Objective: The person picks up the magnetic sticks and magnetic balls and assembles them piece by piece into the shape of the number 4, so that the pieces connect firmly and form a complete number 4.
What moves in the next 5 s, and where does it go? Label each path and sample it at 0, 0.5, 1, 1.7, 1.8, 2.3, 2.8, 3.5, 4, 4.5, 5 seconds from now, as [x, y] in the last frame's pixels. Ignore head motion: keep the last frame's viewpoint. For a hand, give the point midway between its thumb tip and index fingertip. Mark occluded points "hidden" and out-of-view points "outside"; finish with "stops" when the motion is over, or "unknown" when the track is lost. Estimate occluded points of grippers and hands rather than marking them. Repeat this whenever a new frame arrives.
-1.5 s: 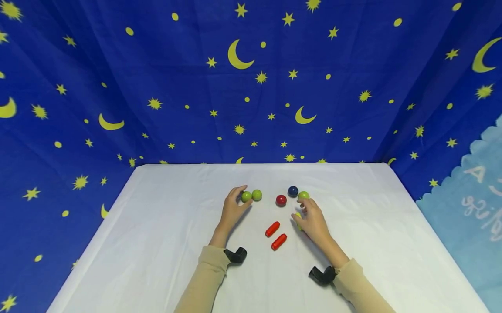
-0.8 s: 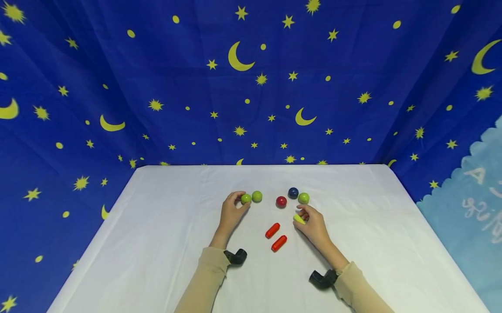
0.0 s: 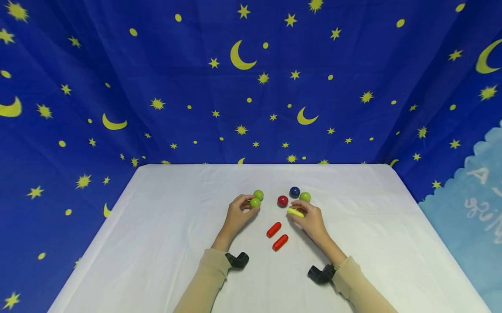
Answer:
green magnetic ball: [255, 203] [262, 208] [268, 213] [270, 214] [270, 214] [268, 213] [264, 209] [261, 206] stops
lime green magnetic stick: [296, 212] [290, 211] [289, 213] [285, 215] [285, 215] [283, 214] [278, 209] [274, 207] stops
left hand: [256, 203] [262, 208] [267, 213] [271, 214] [271, 214] [269, 213] [264, 208] [260, 205] stops
right hand: [288, 210] [282, 209] [280, 211] [277, 215] [276, 215] [277, 213] [284, 197] [279, 200] [280, 202] [285, 203] [288, 206]

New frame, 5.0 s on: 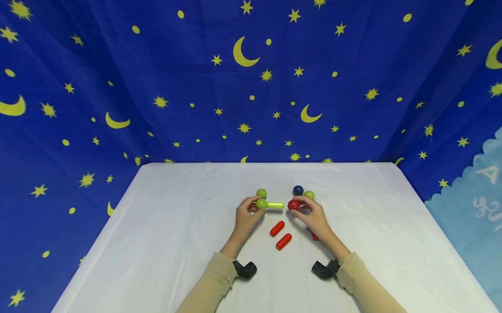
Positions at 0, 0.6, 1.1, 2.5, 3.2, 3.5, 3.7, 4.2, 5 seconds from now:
lime green magnetic stick: [275, 205] [277, 206] [275, 206] [268, 212] [267, 215] stops
red magnetic ball: [293, 205] [291, 207] [289, 209] [272, 226] [270, 229] stops
red magnetic stick: [277, 229] [277, 229] [277, 229] hidden [279, 224] [287, 221] [292, 221] stops
green magnetic ball: [261, 193] [261, 193] [261, 193] [261, 193] [261, 193] [261, 193] [261, 193] [256, 187] [231, 170]
right hand: [291, 205] [288, 207] [285, 210] [269, 228] [277, 222] [284, 220] [289, 221] stops

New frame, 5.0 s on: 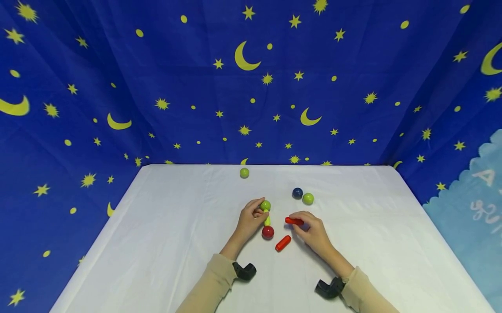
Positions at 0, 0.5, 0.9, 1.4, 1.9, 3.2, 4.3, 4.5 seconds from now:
red magnetic stick: [294, 221] [286, 228] [284, 230] stops
right hand: [290, 222] [282, 229] [279, 231] [277, 232] [278, 232] [299, 202] [304, 201] [305, 201]

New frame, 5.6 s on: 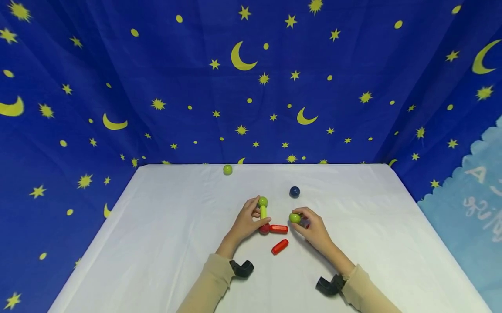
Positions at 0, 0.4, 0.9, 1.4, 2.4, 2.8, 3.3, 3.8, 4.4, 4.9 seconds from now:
green magnetic ball: [295, 217] [295, 222] [294, 226] stops
red magnetic stick: [314, 233] [314, 233] [314, 233] [314, 233] [314, 233] [314, 233] [313, 233] [312, 230] [305, 217] [300, 211]
right hand: [290, 219] [291, 223] [289, 226] [288, 226] [308, 223] [310, 228] [306, 235] [306, 231] [299, 217] [296, 209]

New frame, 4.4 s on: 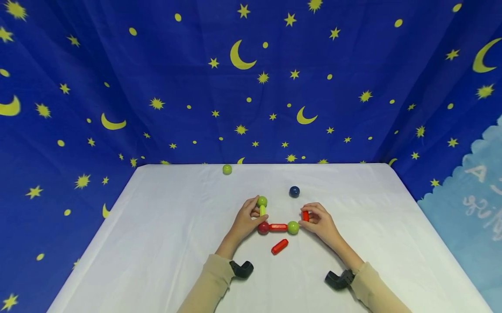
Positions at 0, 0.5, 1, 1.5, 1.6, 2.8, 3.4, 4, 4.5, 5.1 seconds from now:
red magnetic stick: [305, 217] [300, 211] [295, 213] stops
right hand: [299, 217] [296, 208] [290, 210] [288, 212] [288, 212] [299, 200] [295, 191] [292, 191] [293, 192] [288, 197]

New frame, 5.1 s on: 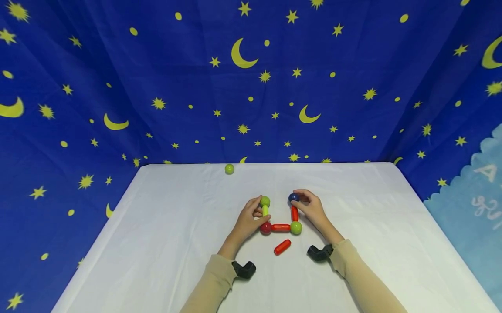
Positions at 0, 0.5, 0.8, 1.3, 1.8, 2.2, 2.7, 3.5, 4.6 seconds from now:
right hand: [291, 197] [291, 198] [290, 199] [294, 198] [297, 206] [300, 213] [298, 226] [273, 247] [274, 256]

